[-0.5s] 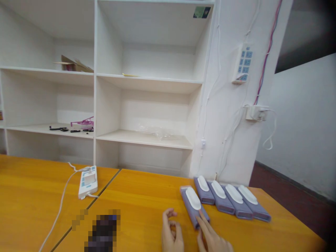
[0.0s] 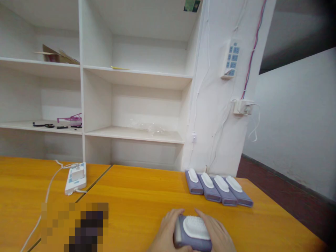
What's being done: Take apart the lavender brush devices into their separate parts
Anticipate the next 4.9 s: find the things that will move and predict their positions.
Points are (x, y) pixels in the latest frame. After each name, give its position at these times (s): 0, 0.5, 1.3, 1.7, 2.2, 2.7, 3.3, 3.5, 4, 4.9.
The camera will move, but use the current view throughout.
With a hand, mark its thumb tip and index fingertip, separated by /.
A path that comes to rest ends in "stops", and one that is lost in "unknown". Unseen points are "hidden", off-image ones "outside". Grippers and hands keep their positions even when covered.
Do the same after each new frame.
lavender brush device with white bristles: (195, 232) (202, 235) (201, 230) (206, 231) (200, 247) (194, 233) (196, 232) stops
translucent pinkish cap: (177, 232) (183, 243) (175, 231) (160, 216) (145, 202) stops
small white roller head: hidden hidden (183, 228) (188, 229) outside (181, 251) outside (181, 251) outside outside
left hand: outside/(185, 212) outside/(196, 229) outside/(183, 219) (154, 204)/(149, 188) outside/(190, 240) outside/(186, 232) outside/(187, 233) outside/(187, 233) outside/(186, 233) outside/(186, 237)
right hand: (195, 244)/(195, 213) (200, 246)/(203, 209) (202, 249)/(204, 210) (206, 247)/(209, 211) outside/(198, 224) outside/(196, 219) outside/(194, 219) outside/(194, 220) outside/(196, 220) (190, 248)/(195, 218)

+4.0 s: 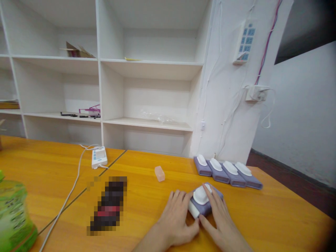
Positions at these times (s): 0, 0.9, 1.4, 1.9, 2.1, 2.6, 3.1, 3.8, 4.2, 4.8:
small white roller head: (194, 210) (195, 212) (194, 211) (193, 208) (193, 208) (195, 213) (192, 209) (193, 210) (190, 214) (172, 189)
left hand: (200, 224)/(197, 196) (201, 224)/(196, 199) (201, 224)/(196, 198) (198, 222)/(195, 196) (196, 222)/(195, 196) (203, 228)/(196, 195) (197, 222)/(193, 190) (201, 223)/(192, 191) (198, 226)/(195, 190) (171, 197)/(175, 186)
right hand: (202, 213)/(205, 188) (200, 209)/(204, 187) (199, 208)/(205, 188) (201, 212)/(206, 188) (201, 212)/(206, 187) (201, 213)/(204, 188) (201, 210)/(210, 187) (197, 208)/(206, 186) (203, 208)/(208, 186) (207, 205)/(214, 184)

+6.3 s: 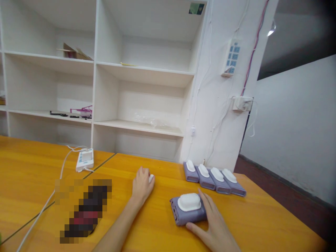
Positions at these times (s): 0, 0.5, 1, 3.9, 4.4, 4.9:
lavender brush device with white bristles: (189, 208) (189, 208) (188, 208) (180, 227) (177, 231) (177, 232)
small white roller head: (151, 178) (152, 178) hidden (139, 177) stops
left hand: (153, 176)/(149, 174) (154, 180)/(152, 173) (147, 175)/(146, 168) outside/(176, 214) outside/(176, 200) outside/(176, 202)

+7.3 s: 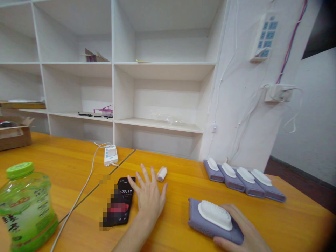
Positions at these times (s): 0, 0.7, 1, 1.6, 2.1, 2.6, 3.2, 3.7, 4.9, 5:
lavender brush device with white bristles: (214, 221) (215, 220) (211, 226) (214, 226) (214, 233) (211, 237) (207, 234) (208, 232) (210, 238) (210, 239)
left hand: (162, 183)/(152, 167) (205, 224)/(196, 193) outside/(204, 201) (216, 250)/(210, 213) (216, 251)/(217, 217) outside/(213, 222) (207, 249)/(203, 222) (208, 246)/(204, 219) (203, 251)/(201, 224) (203, 251)/(202, 226)
right hand: (218, 235)/(218, 209) (218, 235)/(218, 210) (211, 238)/(212, 209) (212, 239)/(219, 202) (210, 250)/(216, 208) outside/(209, 207) outside/(206, 209) outside/(207, 207) outside/(207, 208) outside/(205, 209)

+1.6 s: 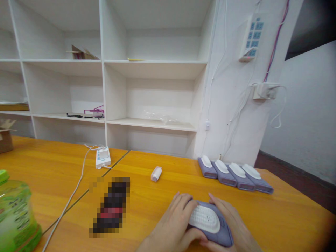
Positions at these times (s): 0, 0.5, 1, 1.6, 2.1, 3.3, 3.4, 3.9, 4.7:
lavender brush device with white bristles: (207, 223) (207, 230) (204, 234) (201, 231) (201, 229) (203, 235) (203, 236) (200, 230) (210, 234)
left hand: (209, 247)/(203, 210) (208, 248)/(209, 213) (204, 251)/(206, 219) (200, 247)/(197, 219) (201, 244)/(197, 217) (197, 250)/(194, 222) (196, 249)/(195, 224) (199, 250)/(194, 202) outside/(201, 210)
right hand: (206, 236)/(212, 199) (204, 247)/(208, 204) outside/(203, 204) outside/(200, 206) (200, 251)/(201, 204) outside/(201, 205) outside/(199, 206) outside/(199, 208) (207, 239)/(205, 222)

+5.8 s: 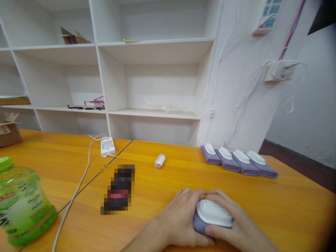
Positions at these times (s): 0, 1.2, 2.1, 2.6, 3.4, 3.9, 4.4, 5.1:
lavender brush device with white bristles: (213, 218) (217, 217) (216, 218) (213, 215) (217, 214) stops
left hand: (215, 251)/(210, 198) (215, 250)/(208, 197) (214, 251)/(206, 193) (212, 246)/(205, 195) (235, 248)/(202, 181) (216, 242)/(205, 182) (213, 240)/(210, 191) (209, 239)/(208, 197)
right hand: (205, 226)/(201, 203) (211, 217)/(207, 201) (214, 220)/(210, 209) (215, 225)/(209, 191) unknown

